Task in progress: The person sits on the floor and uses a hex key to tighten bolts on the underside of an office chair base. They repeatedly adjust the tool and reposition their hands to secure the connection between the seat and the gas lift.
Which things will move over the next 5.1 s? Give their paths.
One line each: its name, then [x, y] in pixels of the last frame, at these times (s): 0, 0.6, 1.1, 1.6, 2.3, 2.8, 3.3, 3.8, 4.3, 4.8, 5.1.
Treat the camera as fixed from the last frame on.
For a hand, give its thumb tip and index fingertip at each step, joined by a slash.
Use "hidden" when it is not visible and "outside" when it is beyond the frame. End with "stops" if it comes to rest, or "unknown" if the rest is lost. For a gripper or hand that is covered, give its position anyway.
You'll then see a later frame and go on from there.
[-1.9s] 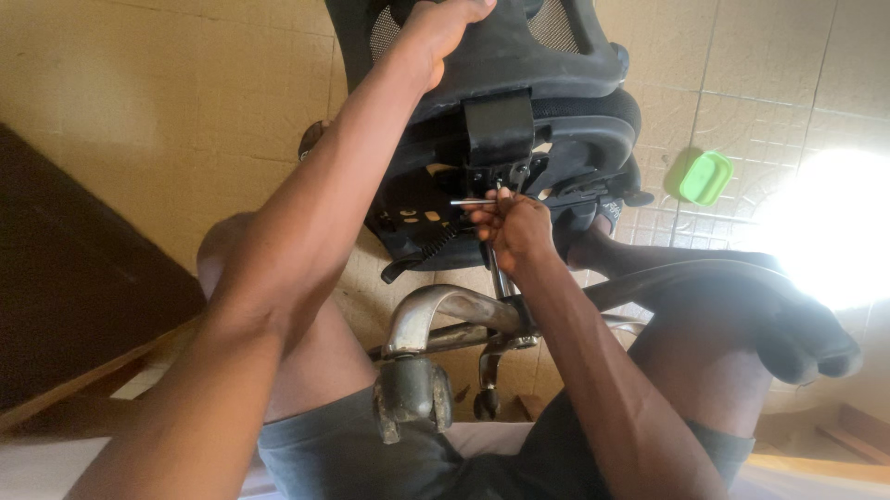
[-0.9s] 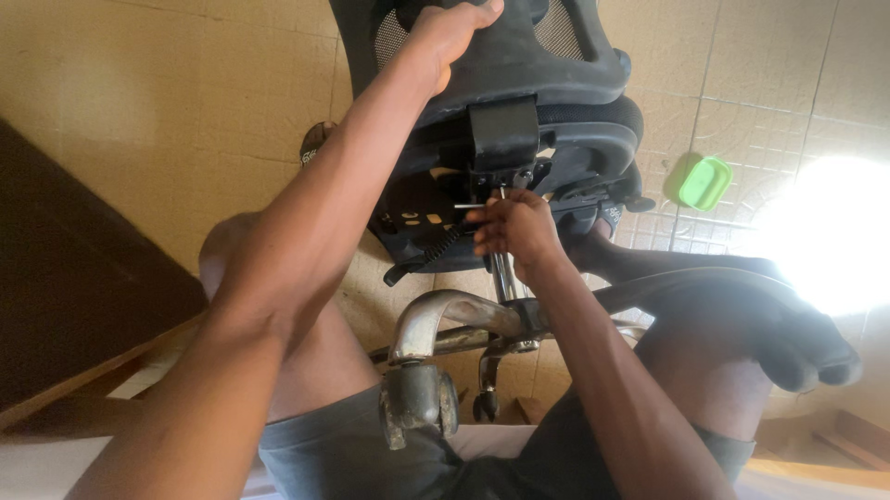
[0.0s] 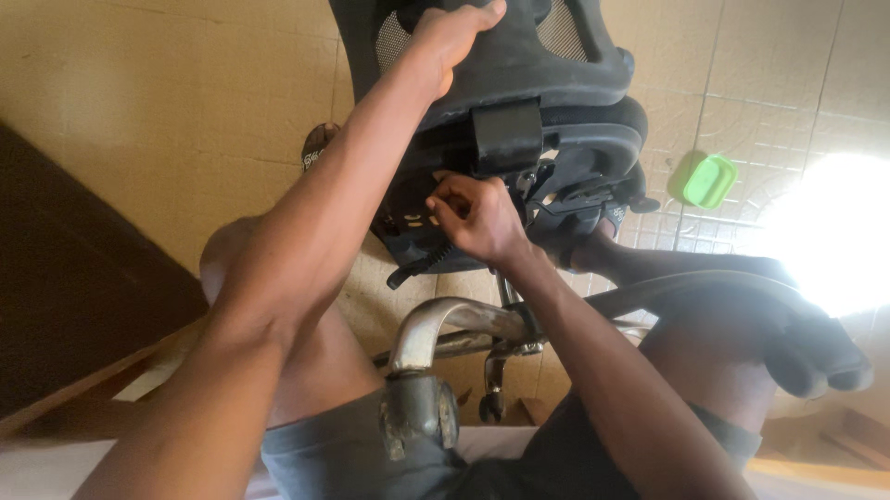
right hand: [433, 203]/[437, 203] [446, 192]/[457, 201] [456, 191]/[465, 203] [454, 201]/[473, 223] [461, 198]/[476, 220] [469, 210]/[467, 205] [527, 185]/[517, 178] [526, 184]/[516, 179] [536, 186]/[523, 180] [532, 189]/[525, 181] [533, 183]/[519, 174]

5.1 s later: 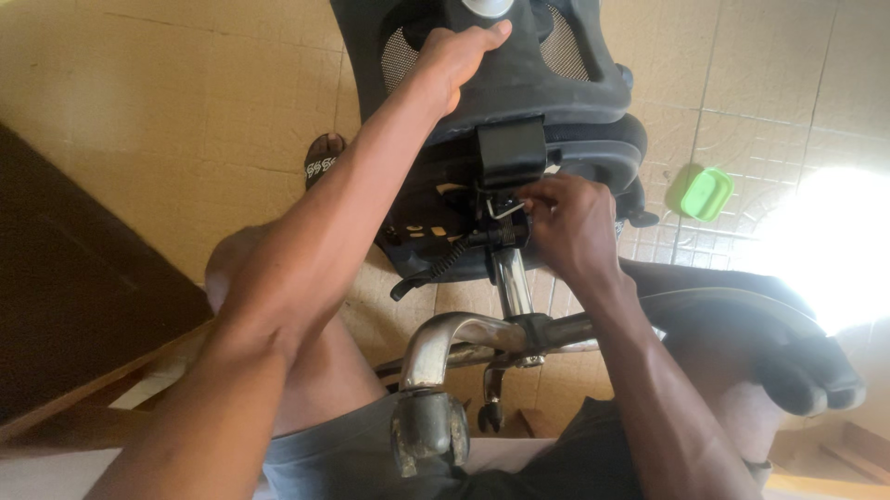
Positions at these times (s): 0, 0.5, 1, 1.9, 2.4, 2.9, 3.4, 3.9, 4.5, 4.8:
silver L-shaped hex key: [506, 212] [516, 211] [487, 211] hidden hidden hidden hidden hidden hidden hidden
right hand: [533, 197]/[519, 189] [505, 201]/[497, 180] [512, 207]/[510, 194] [463, 238]/[436, 238] [454, 234]/[436, 225] [451, 235]/[434, 226] [452, 240]/[436, 230] [456, 242]/[441, 234] [473, 239]/[444, 233] [462, 229]/[446, 230]

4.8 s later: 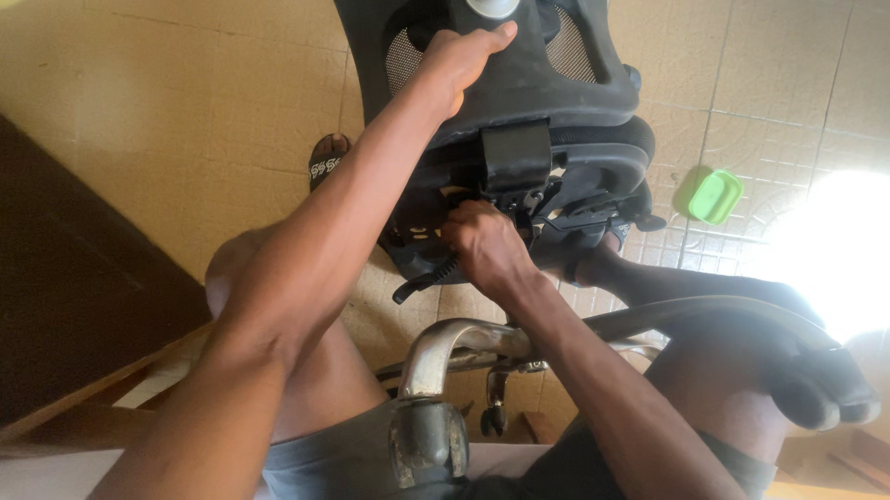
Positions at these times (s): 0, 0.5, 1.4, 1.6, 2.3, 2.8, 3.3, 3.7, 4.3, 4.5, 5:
silver L-shaped hex key: hidden hidden hidden hidden [513, 209] [489, 252] [493, 232] [486, 226] [474, 233] [468, 230] [464, 227]
right hand: [466, 231]/[450, 232] [474, 240]/[445, 232] [475, 237]/[448, 233] [466, 238]/[449, 234] [514, 206]/[522, 204] [509, 251]/[495, 253] [487, 243]/[487, 242] [477, 231]/[486, 246] [490, 213]/[477, 230] [491, 210]/[471, 225] [488, 208]/[472, 223]

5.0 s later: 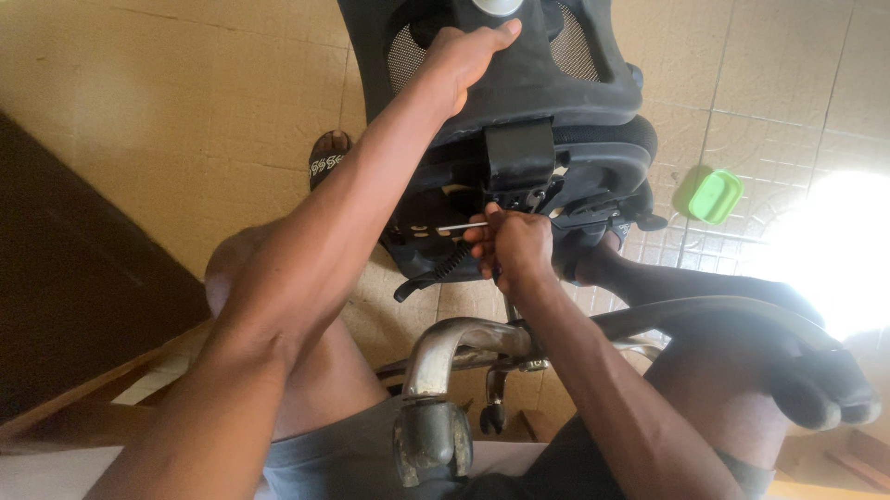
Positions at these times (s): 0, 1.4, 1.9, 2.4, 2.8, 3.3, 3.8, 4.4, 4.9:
silver L-shaped hex key: [467, 225] [466, 222] [466, 221] hidden hidden hidden hidden [487, 204] [485, 204]
right hand: [492, 207]/[475, 221] [493, 200]/[478, 218] [483, 213]/[483, 228] [415, 233]/[412, 213] [417, 216]/[423, 207] [452, 188]/[455, 183] [438, 197]/[454, 216] [503, 171]/[499, 206] [462, 187]/[468, 198]

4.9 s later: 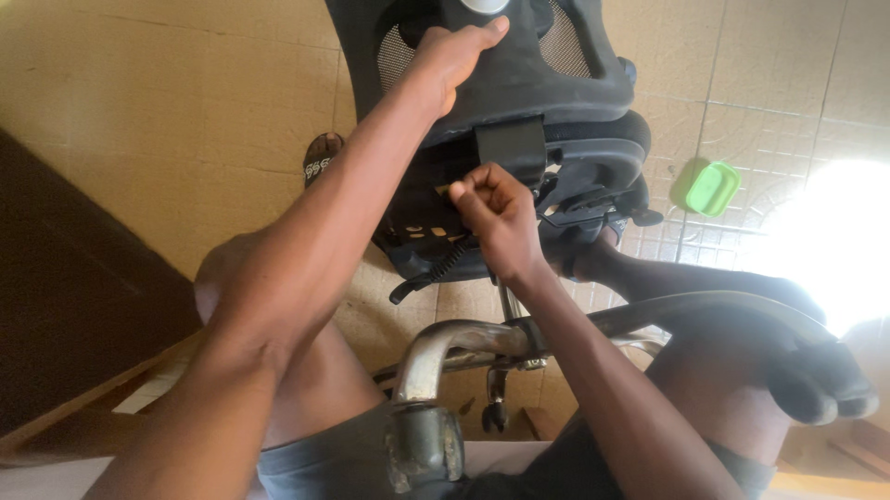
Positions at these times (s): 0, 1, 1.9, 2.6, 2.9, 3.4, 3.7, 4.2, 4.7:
silver L-shaped hex key: [480, 204] [475, 204] [446, 229] [530, 199] [528, 198] [498, 205] [509, 218] [521, 237] [522, 229]
right hand: [457, 188]/[464, 199] [477, 211]/[491, 221] [464, 236]/[460, 242] [548, 192]/[542, 205] [543, 191]/[538, 201] [514, 210]/[506, 206] [507, 226]/[499, 202] [529, 214]/[523, 211] [533, 200]/[523, 208]

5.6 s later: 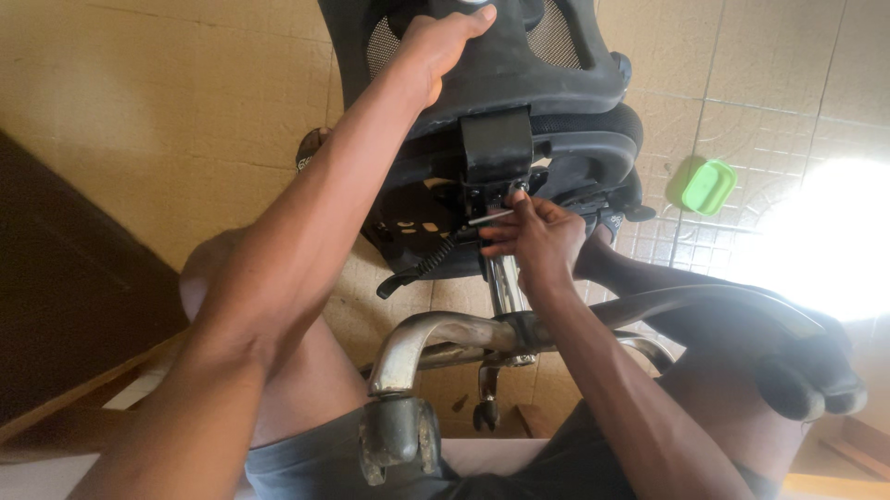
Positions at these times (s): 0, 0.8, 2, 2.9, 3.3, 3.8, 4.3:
silver L-shaped hex key: [495, 215] [496, 213] [525, 202] stops
right hand: [518, 191]/[506, 203] [517, 190]/[503, 205] [466, 227]/[459, 221] [444, 220]/[459, 228] [441, 210]/[455, 223] [443, 201]/[455, 216] [452, 219]/[469, 226]

